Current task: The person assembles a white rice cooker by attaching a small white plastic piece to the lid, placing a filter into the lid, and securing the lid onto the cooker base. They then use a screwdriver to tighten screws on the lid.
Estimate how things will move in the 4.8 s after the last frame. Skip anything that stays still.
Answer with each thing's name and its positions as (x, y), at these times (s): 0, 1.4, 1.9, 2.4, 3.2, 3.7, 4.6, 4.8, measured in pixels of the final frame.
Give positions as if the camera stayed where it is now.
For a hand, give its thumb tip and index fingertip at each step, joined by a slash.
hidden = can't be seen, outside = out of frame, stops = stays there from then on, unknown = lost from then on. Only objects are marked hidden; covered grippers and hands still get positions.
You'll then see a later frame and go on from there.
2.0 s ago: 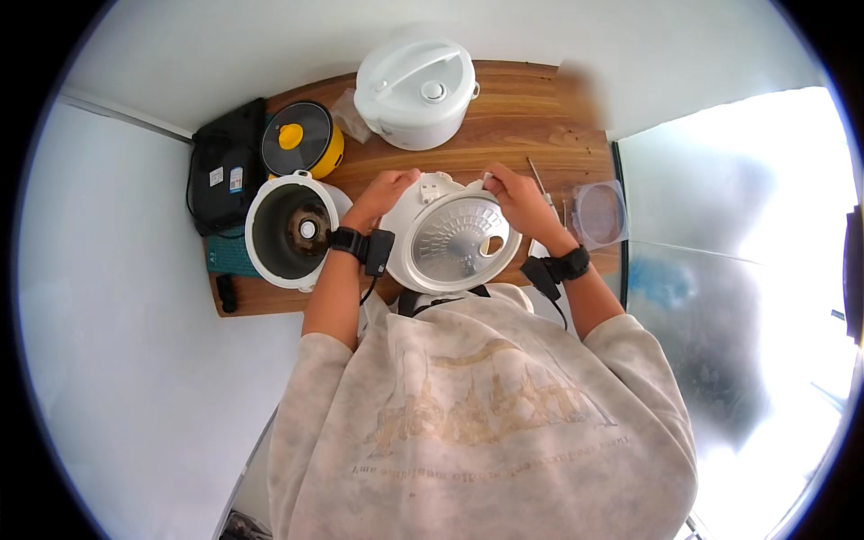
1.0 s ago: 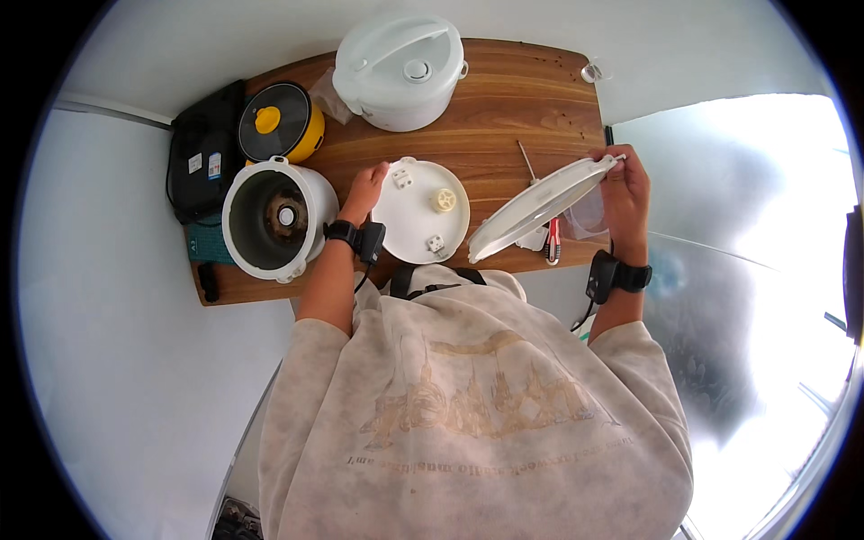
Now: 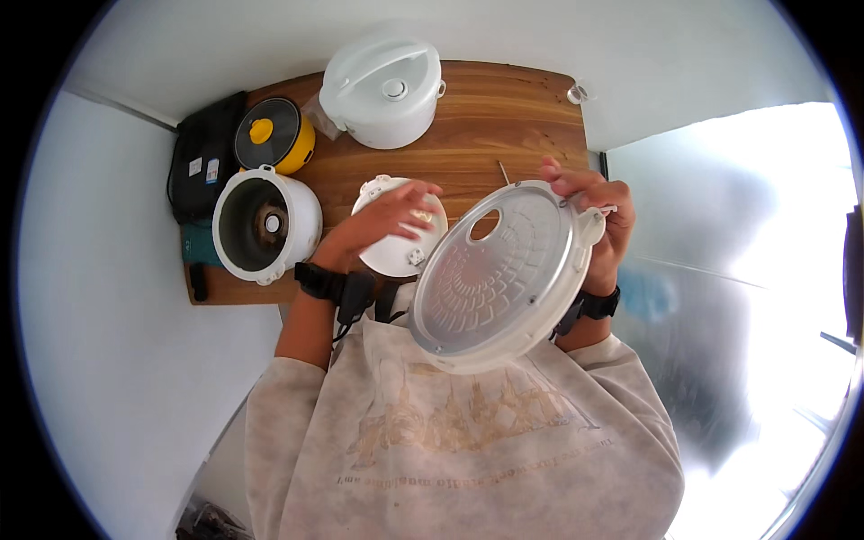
round inner lid with embossed metal plate: (502, 274) (449, 247) (462, 257) (464, 262) (469, 278) (463, 293) (461, 302) (461, 306)
small white plastic latch piece: hidden (463, 231) (449, 234) (472, 229) (479, 235) (500, 248) (488, 259) (488, 260)
left hand: (425, 196)/(438, 195) (457, 253)/(456, 214) (444, 249)/(446, 222) (463, 256)/(455, 229) (457, 254)/(463, 238) (479, 271)/(483, 253) (462, 287)/(480, 273) (462, 288)/(479, 271)
right hand: (575, 204)/(578, 204) (480, 228)/(480, 221) (465, 241)/(470, 229) (477, 245)/(483, 225) (495, 258)/(504, 234) (505, 269)/(507, 242) (505, 281)/(509, 247) (502, 277)/(507, 253)

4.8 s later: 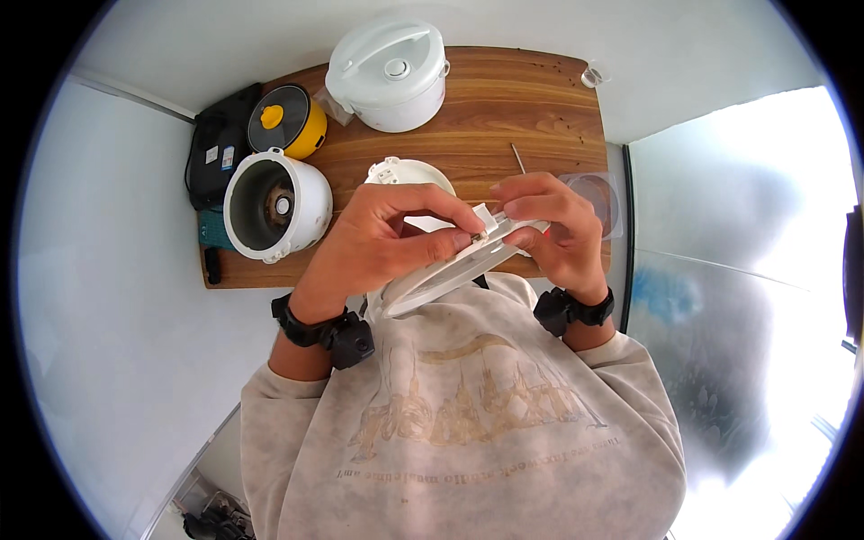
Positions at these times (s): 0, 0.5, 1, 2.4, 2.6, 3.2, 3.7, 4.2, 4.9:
round inner lid with embossed metal plate: (454, 267) (455, 268) (457, 270) (460, 267) (461, 261) (464, 234) (488, 216) (518, 145) (480, 135)
small white plastic latch piece: (483, 217) (482, 218) (484, 216) (477, 226) hidden hidden hidden (375, 207) hidden
left hand: (455, 246)/(473, 228) (457, 242)/(469, 226) (456, 243)/(471, 225) (445, 248)/(461, 221) (446, 234)/(463, 210) (459, 240)/(463, 209) (394, 167)/(402, 159) (385, 209)/(384, 206) (406, 142)/(438, 159)
right hand: (502, 239)/(505, 210) (499, 237)/(499, 211) (497, 239)/(510, 214) (494, 246)/(515, 215) (495, 241)/(507, 209) (488, 231)/(491, 201) (512, 206)/(519, 181) (555, 124)/(565, 119) (511, 156)/(521, 133)

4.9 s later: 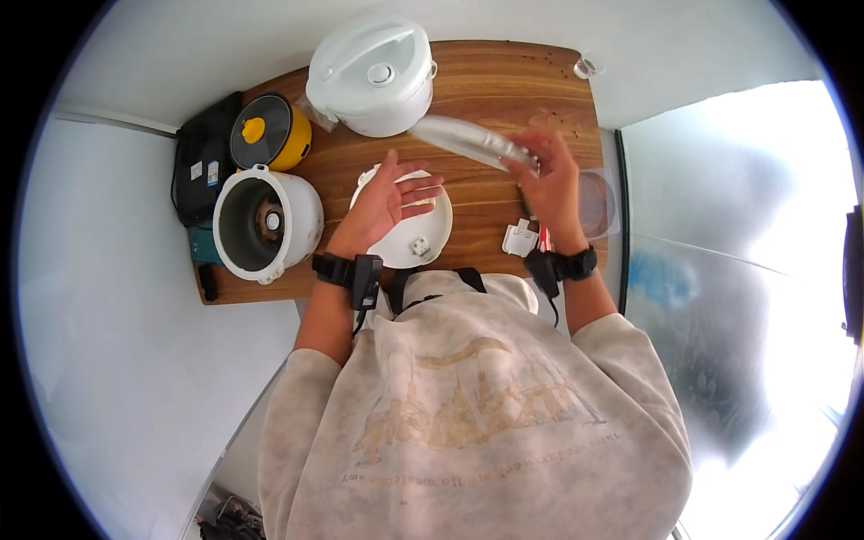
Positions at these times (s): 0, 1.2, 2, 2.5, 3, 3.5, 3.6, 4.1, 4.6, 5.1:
round inner lid with embossed metal plate: (473, 143) (361, 193) (369, 189) (391, 185) (410, 169) (417, 173) (412, 176) stops
left hand: (395, 152)/(429, 168) (304, 234)/(313, 200) (319, 235)/(316, 195) (325, 212)/(338, 183) (366, 210)/(372, 175) (358, 212)/(371, 176) (351, 214)/(367, 179) (344, 211)/(349, 184) (347, 208)/(349, 181) (348, 205)/(351, 179)
right hand: (506, 164)/(515, 140) (418, 254)/(416, 248) (462, 211)/(457, 199) (461, 239)/(459, 228) (407, 254)/(397, 243) (436, 261)/(430, 251) (452, 266)/(444, 257) (579, 230)/(580, 227) (599, 211)/(597, 207) (610, 209)/(608, 207)

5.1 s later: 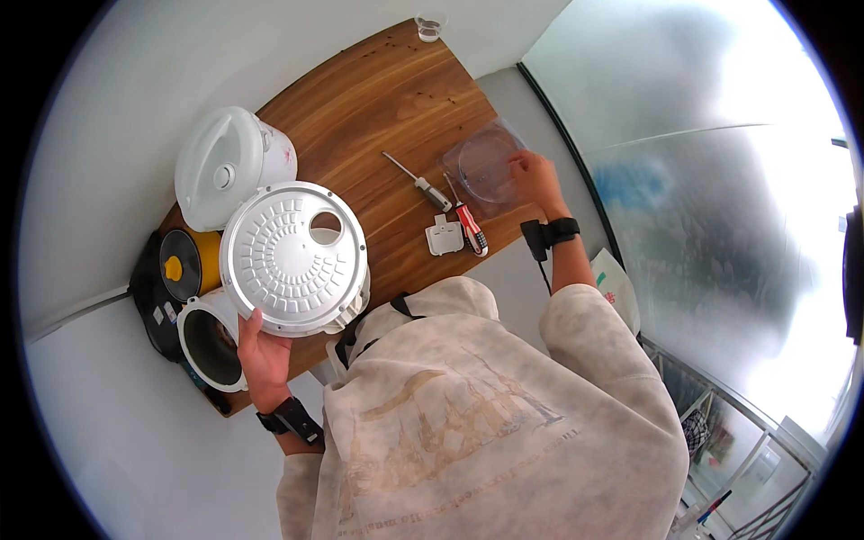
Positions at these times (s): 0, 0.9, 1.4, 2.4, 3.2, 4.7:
clear plastic container with lid: (487, 166) (487, 159) (485, 157) (497, 182) (490, 186) (469, 210)
right hand: (513, 164)/(512, 162) (530, 160)/(543, 142) (530, 158)/(541, 140) (531, 188)/(543, 178) (505, 193)/(503, 183) (464, 183)/(469, 176)

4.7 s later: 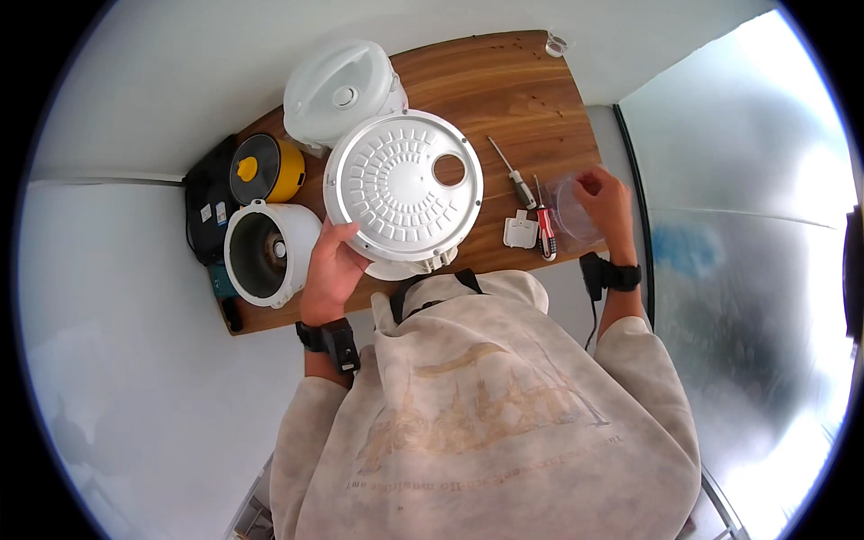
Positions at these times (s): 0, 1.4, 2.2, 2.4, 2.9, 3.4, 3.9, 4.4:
round inner lid with embossed metal plate: (404, 186) (406, 183) (401, 200) (370, 219) (297, 241) (295, 242) (290, 249) (337, 234)
white outer rice cooker lid with handle: (396, 270) (396, 270) (396, 270) (397, 254) (400, 232) (401, 236) (421, 194) (421, 100)
left hand: (351, 224)/(357, 193) (371, 221)/(378, 190) (374, 246)/(367, 207) (336, 269)/(328, 228) (272, 311)/(254, 273) (265, 307)/(252, 270) (246, 312)/(251, 274) (264, 274)/(284, 238)
right hand: (576, 186)/(581, 181) (392, 249)/(394, 241) (385, 252)/(397, 228) (449, 149)/(465, 143) (427, 214)/(425, 206) (433, 219)/(424, 216) (472, 200)/(461, 178) (518, 151)/(513, 110)

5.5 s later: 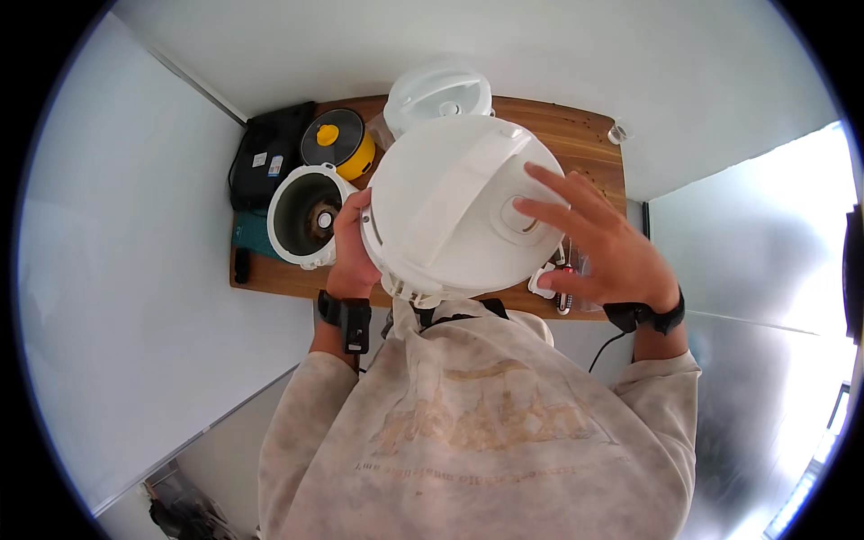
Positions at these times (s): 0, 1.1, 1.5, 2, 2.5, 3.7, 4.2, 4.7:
round inner lid with embossed metal plate: (405, 277) (432, 246) (425, 233) hidden hidden hidden hidden (496, 129)
white outer rice cooker lid with handle: (463, 205) (481, 184) (477, 180) (472, 175) (463, 176) (467, 144) (487, 132) (497, 121)
left hand: (363, 193)/(397, 176) (387, 147)/(437, 135) (382, 140)/(433, 128) (375, 136)/(431, 122) (373, 138)/(421, 118) (339, 121)/(379, 103) (387, 125)/(376, 68) (400, 142)/(401, 117)
right hand: (548, 249)/(521, 199) (534, 167)/(498, 142) (529, 167)/(487, 142) (523, 163)/(483, 137) (516, 162)/(468, 137) (575, 158)/(563, 126) (586, 152)/(594, 117) (573, 160)/(574, 129)

